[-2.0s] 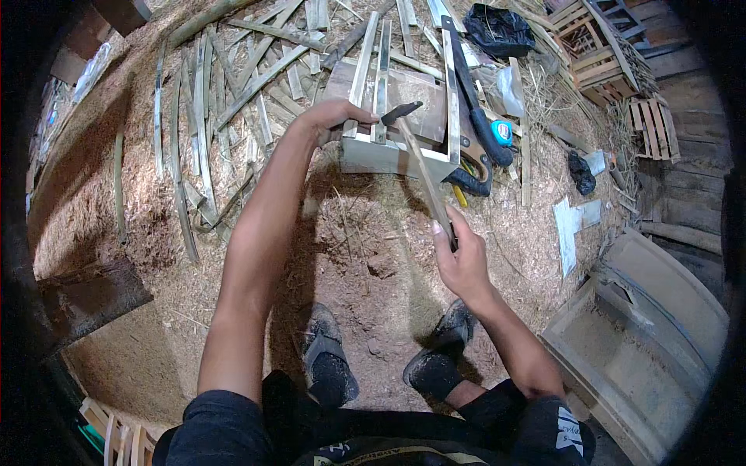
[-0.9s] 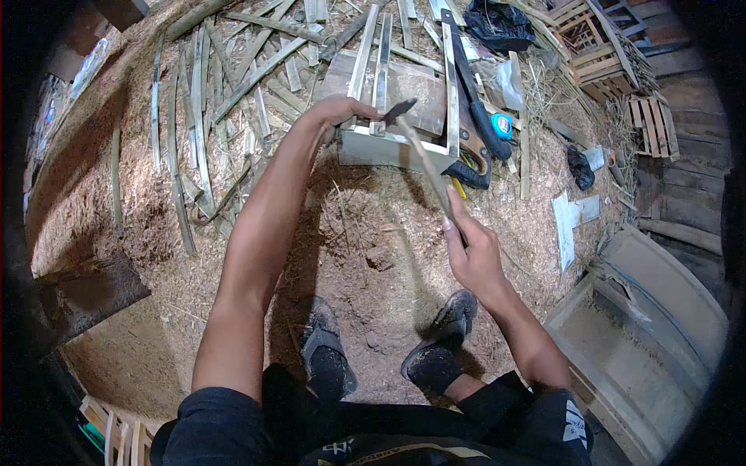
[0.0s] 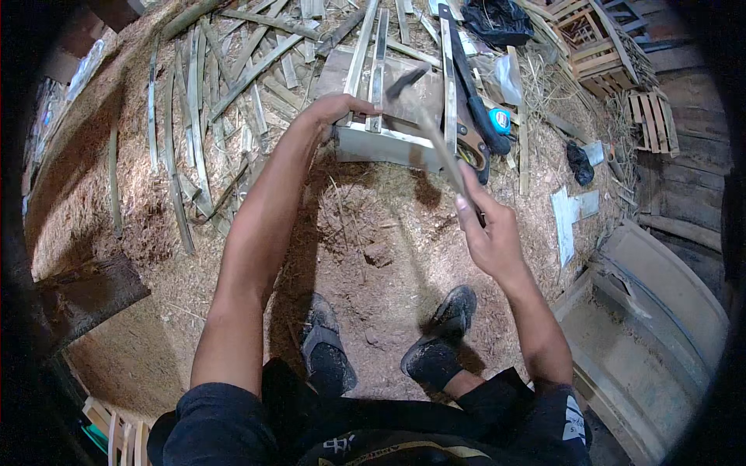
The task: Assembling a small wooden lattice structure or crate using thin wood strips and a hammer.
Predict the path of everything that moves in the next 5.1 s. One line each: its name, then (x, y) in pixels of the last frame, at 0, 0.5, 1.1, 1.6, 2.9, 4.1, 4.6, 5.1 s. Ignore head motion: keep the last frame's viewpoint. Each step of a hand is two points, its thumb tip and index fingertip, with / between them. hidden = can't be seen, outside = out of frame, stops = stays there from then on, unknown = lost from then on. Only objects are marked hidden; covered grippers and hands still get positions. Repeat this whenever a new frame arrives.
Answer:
hammer with wooden handle: (441, 143) (426, 151) (437, 145) (425, 155) (444, 132) (433, 145) (426, 158) (429, 152)

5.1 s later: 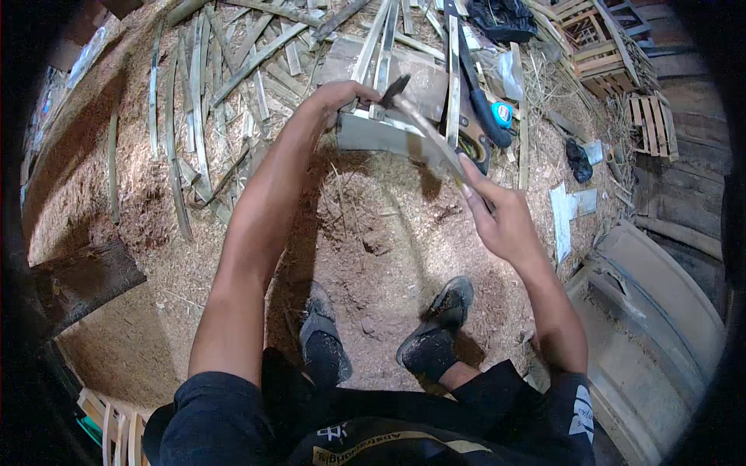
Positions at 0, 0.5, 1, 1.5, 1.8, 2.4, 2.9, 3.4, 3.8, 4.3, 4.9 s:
hammer with wooden handle: (437, 141) (447, 128) (462, 104) (438, 144) (435, 146) (459, 128) (434, 151) (440, 149) (436, 152) stops
right hand: (474, 189)/(471, 153) (474, 190)/(472, 151) (475, 191)/(473, 150) (469, 199)/(462, 160) (469, 196)/(462, 160) (472, 198)/(466, 160) (471, 201)/(466, 157) (472, 199)/(465, 157) (469, 204)/(461, 162) (465, 206)/(458, 162) (461, 212)/(454, 171)

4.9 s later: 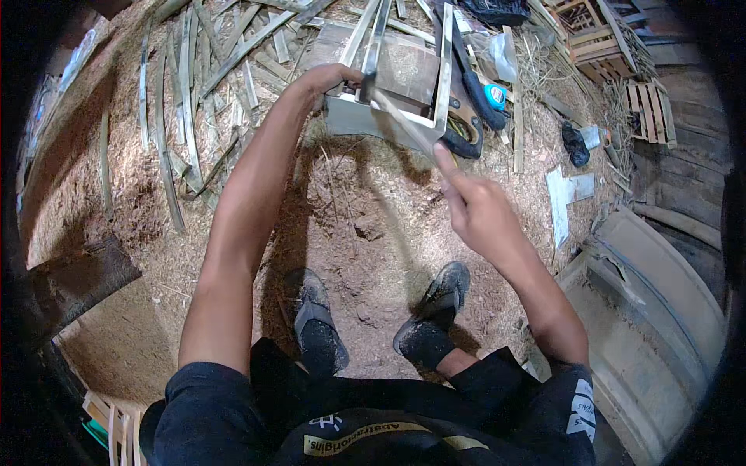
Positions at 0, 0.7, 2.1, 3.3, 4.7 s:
hammer with wooden handle: (415, 134) (417, 133) (473, 94) (456, 110) (459, 112)
left hand: (364, 83)/(364, 89) (363, 78)/(361, 85) (358, 62)/(358, 81) (338, 84)/(344, 98) (355, 105)/(355, 102)
right hand: (448, 191)/(439, 149) (451, 184)/(442, 140) (473, 147)/(481, 123) (362, 94)/(363, 95) (456, 148)/(461, 148)

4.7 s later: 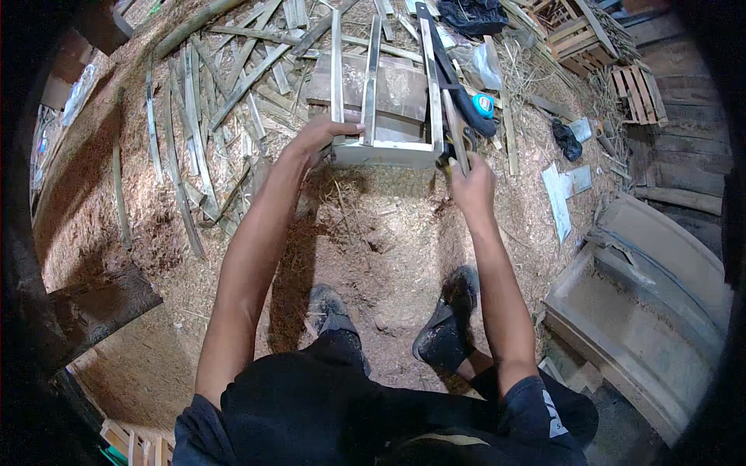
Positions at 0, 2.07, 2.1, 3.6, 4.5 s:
hammer with wooden handle: (453, 126) (409, 170) (412, 167) (446, 101) (399, 117)
wooden frame with three thin slats: (386, 107) (384, 113) (385, 112) (382, 74) (376, 80)
left hand: (359, 129)/(358, 126) (371, 126)/(367, 128) (372, 126)/(368, 128) (358, 105)/(350, 97) (372, 114)/(358, 89)
right hand: (454, 160)/(459, 159) (407, 224)/(414, 215) (409, 221)/(415, 213) (430, 128)/(434, 122) (422, 176)/(427, 139)

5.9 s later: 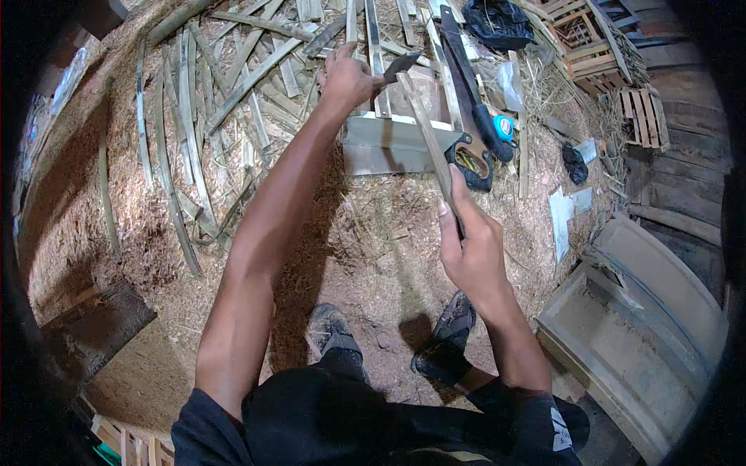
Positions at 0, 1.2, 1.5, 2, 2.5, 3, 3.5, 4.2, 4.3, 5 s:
hammer with wooden handle: (429, 133) (428, 154) (429, 152) (426, 135) (428, 144) (500, 119) (474, 122) stops
wooden frame with three thin slats: (399, 93) (405, 94) (403, 95) (397, 92) (401, 93) (410, 87) (400, 74) (402, 75) (400, 74) (394, 95)
left hand: (395, 82)/(368, 84) (402, 81)/(370, 77) (402, 84)/(370, 81) (397, 83)/(371, 81) (398, 82)/(367, 78) (364, 83)/(355, 85) (363, 118)/(367, 110) (354, 110)/(361, 109) (353, 105)/(360, 106) (344, 107)/(346, 108)
right hand: (448, 211)/(457, 167) (449, 214)/(455, 175) (450, 215)/(455, 179) (447, 215)/(453, 172) (449, 212)/(454, 173) (489, 145)/(496, 137) (381, 98)/(380, 94) (374, 98)/(376, 96) (371, 97)/(373, 95) (366, 58)/(354, 79)

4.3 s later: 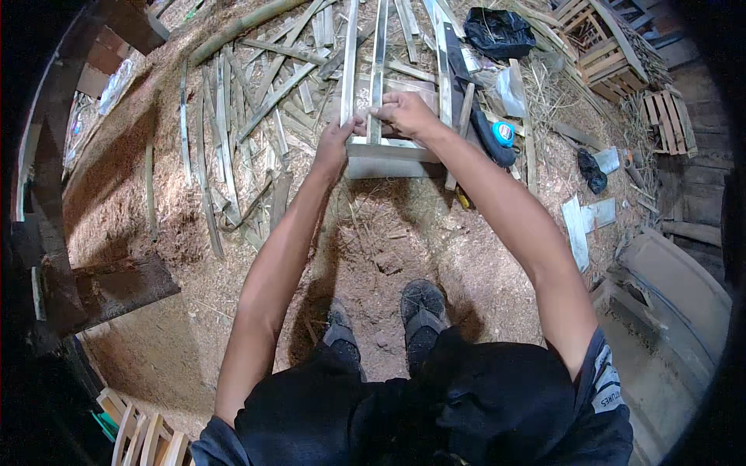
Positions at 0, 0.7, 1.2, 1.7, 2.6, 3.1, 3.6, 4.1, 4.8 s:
wooden frame with three thin slats: (394, 90) (392, 110) (394, 106) (394, 106) (394, 98) stops
left hand: (352, 119)/(361, 120) (345, 121)/(351, 122) (351, 118)/(361, 117) (353, 120)/(361, 122) (348, 151)/(357, 146) (349, 149)/(358, 142) (350, 148)/(362, 145) (348, 148)/(360, 151) (347, 146)/(360, 145)
right hand: (368, 111)/(373, 110) (366, 77)/(357, 97) (374, 79)/(364, 97) (375, 79)/(368, 102) (370, 98)/(365, 118) (376, 94)/(355, 115) (369, 113)/(364, 119) stops

